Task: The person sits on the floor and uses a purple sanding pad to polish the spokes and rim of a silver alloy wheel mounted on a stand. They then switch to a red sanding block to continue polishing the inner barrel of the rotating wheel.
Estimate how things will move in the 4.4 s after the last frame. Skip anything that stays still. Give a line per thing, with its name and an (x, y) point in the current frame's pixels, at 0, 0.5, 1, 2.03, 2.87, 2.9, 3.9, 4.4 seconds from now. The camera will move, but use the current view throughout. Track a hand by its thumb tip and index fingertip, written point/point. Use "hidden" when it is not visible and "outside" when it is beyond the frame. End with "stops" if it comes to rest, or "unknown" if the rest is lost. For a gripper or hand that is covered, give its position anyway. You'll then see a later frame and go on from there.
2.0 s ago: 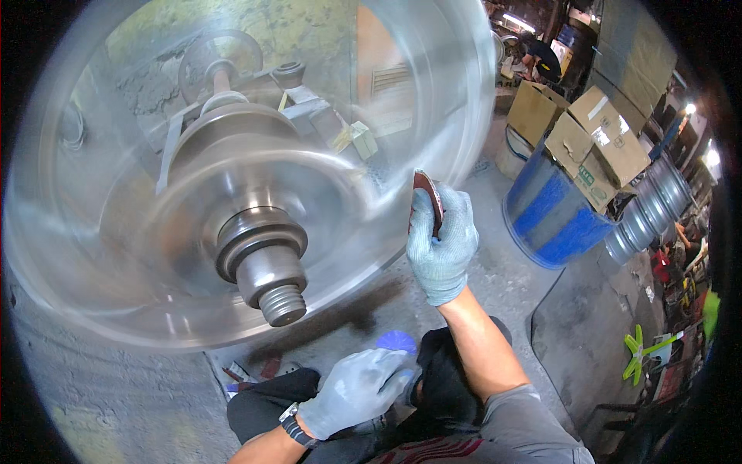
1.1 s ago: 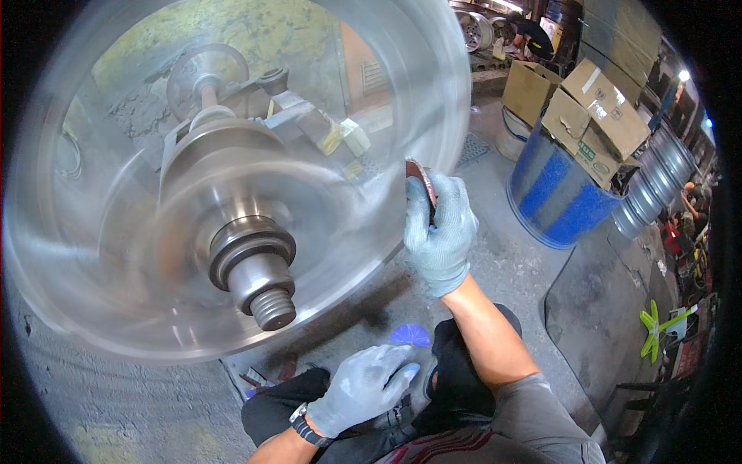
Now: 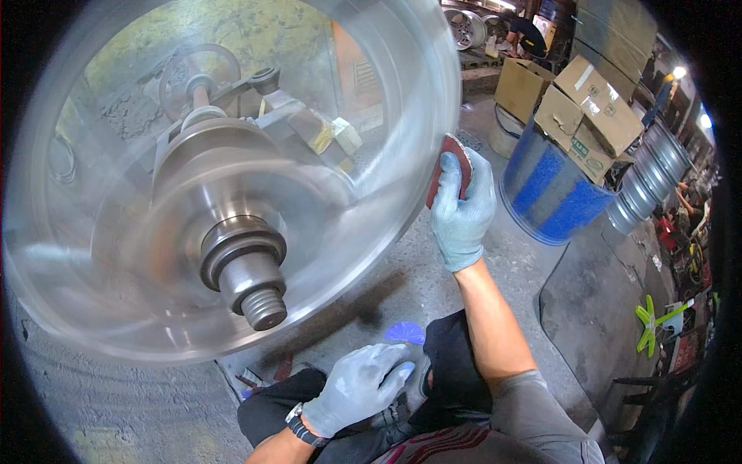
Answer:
dark red sandpaper pad: (452, 165) (457, 164) (440, 172) (412, 186) (399, 192) (399, 193) (409, 185) (413, 184)
right hand: (446, 159)/(452, 146) (452, 156)/(458, 142) (433, 167)/(442, 155) (406, 184)/(411, 171) (390, 201)/(394, 175) (389, 201)/(394, 175) (401, 189)/(407, 171) (405, 186)/(411, 171)

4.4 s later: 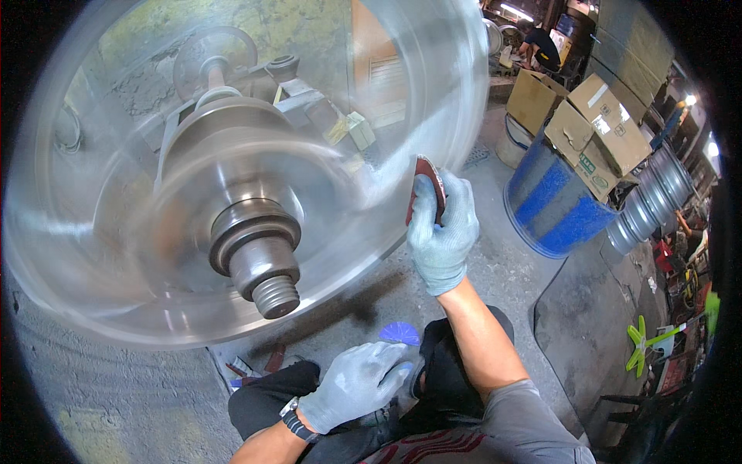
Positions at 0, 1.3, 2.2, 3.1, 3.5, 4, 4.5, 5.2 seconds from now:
dark red sandpaper pad: (428, 184) (433, 183) (449, 179) (462, 177) (465, 177) (465, 177) (458, 180) (454, 182)
right hand: (420, 185)/(427, 171) (429, 179)/(435, 169) (442, 176)/(450, 163) (462, 166)/(467, 153) (468, 166)/(471, 151) (469, 164)/(473, 150) (462, 168)/(464, 154) (457, 170)/(460, 156)

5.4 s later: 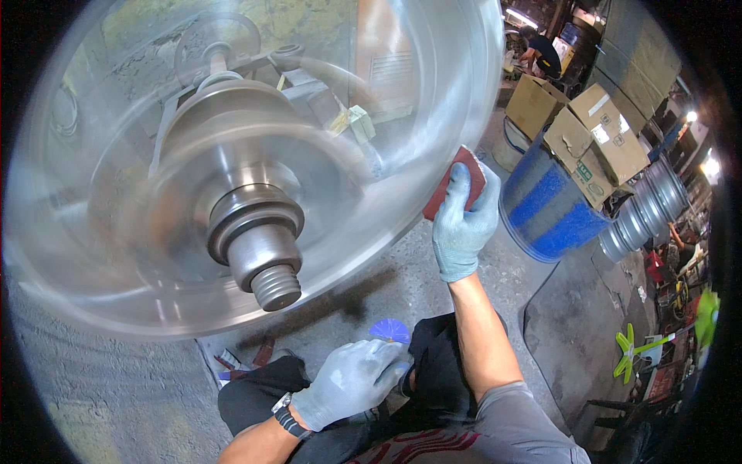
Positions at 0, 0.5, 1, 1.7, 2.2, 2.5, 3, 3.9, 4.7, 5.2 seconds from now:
dark red sandpaper pad: (456, 180) (453, 181) (449, 183) (440, 184) (422, 198) (473, 180) (434, 215) hidden (356, 378) (356, 378)
bright red sandpaper piece: hidden hidden hidden hidden hidden (247, 408) (247, 408) (257, 398) (251, 404) (386, 367)
left hand: (404, 371)/(400, 352) (402, 371)/(399, 351) (404, 371)/(400, 352) (403, 371)/(400, 351) (411, 363)/(404, 346) (410, 391)/(393, 387) (256, 430)/(258, 427) (259, 403)/(263, 403) (247, 430)/(244, 430) (358, 386)/(366, 363)
right hand: (460, 169)/(464, 156) (458, 169)/(462, 156) (453, 173)/(457, 157) (443, 174)/(448, 159) (447, 170)/(450, 158) (489, 137)/(496, 133) (438, 195)/(429, 196) (393, 316)/(389, 315) (302, 405)/(279, 360) (416, 363)/(401, 363)

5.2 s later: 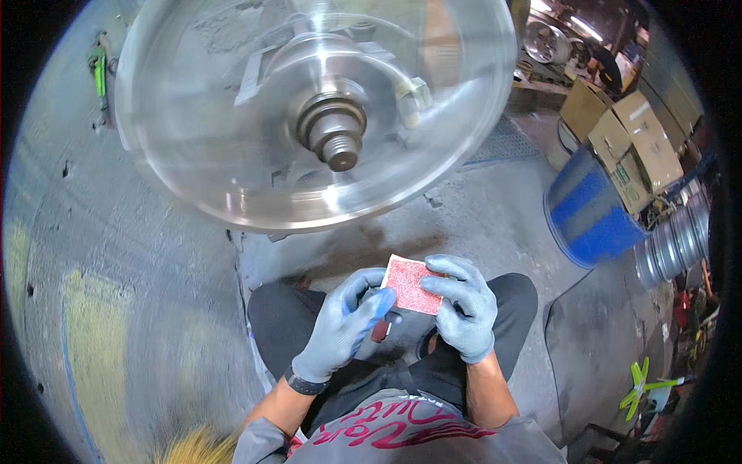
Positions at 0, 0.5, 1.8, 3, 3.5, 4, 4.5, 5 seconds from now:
bright red sandpaper piece: (413, 284) (450, 265) (454, 238) (445, 248) (451, 236) (461, 226) (440, 239) (435, 243)
left hand: (385, 293)/(396, 281) (435, 261)/(437, 252) (449, 257)/(447, 220) (447, 258)/(446, 255) (441, 254)/(444, 241) (441, 232)/(441, 206) (432, 231)/(436, 224) (427, 235)/(432, 231)
right hand: (440, 296)/(426, 282) (463, 268)/(458, 250) (466, 240)/(454, 222) (468, 232)/(459, 224) (455, 236)/(448, 224) (456, 233)/(459, 216) (421, 257)/(430, 236) (425, 256)/(430, 245)

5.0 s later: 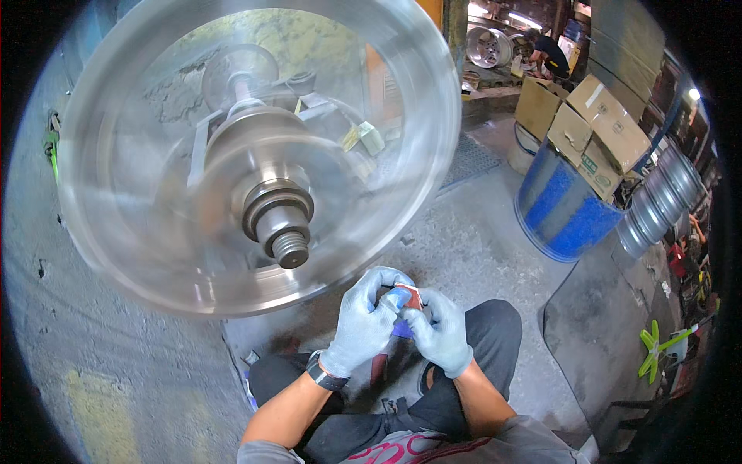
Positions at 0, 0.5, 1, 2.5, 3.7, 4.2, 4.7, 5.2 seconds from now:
bright red sandpaper piece: (409, 297) (435, 276) (431, 268) (467, 152) (463, 149) stops
left hand: (400, 293)/(404, 286) (415, 296)/(411, 272) (411, 288)/(409, 278) (388, 315)/(393, 302) stops
right hand: (402, 311)/(405, 299) (431, 286)/(434, 266) (439, 268)/(432, 254) (459, 157)/(469, 143) stops

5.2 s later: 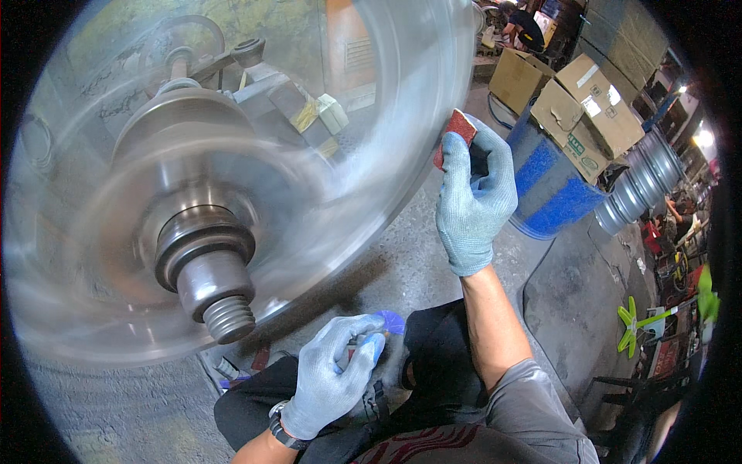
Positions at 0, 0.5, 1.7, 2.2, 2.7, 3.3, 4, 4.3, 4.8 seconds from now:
right hand: (450, 139)/(463, 123) (446, 142)/(459, 123) (442, 147)/(453, 127) (440, 148)/(451, 131) (438, 149)/(451, 131) stops

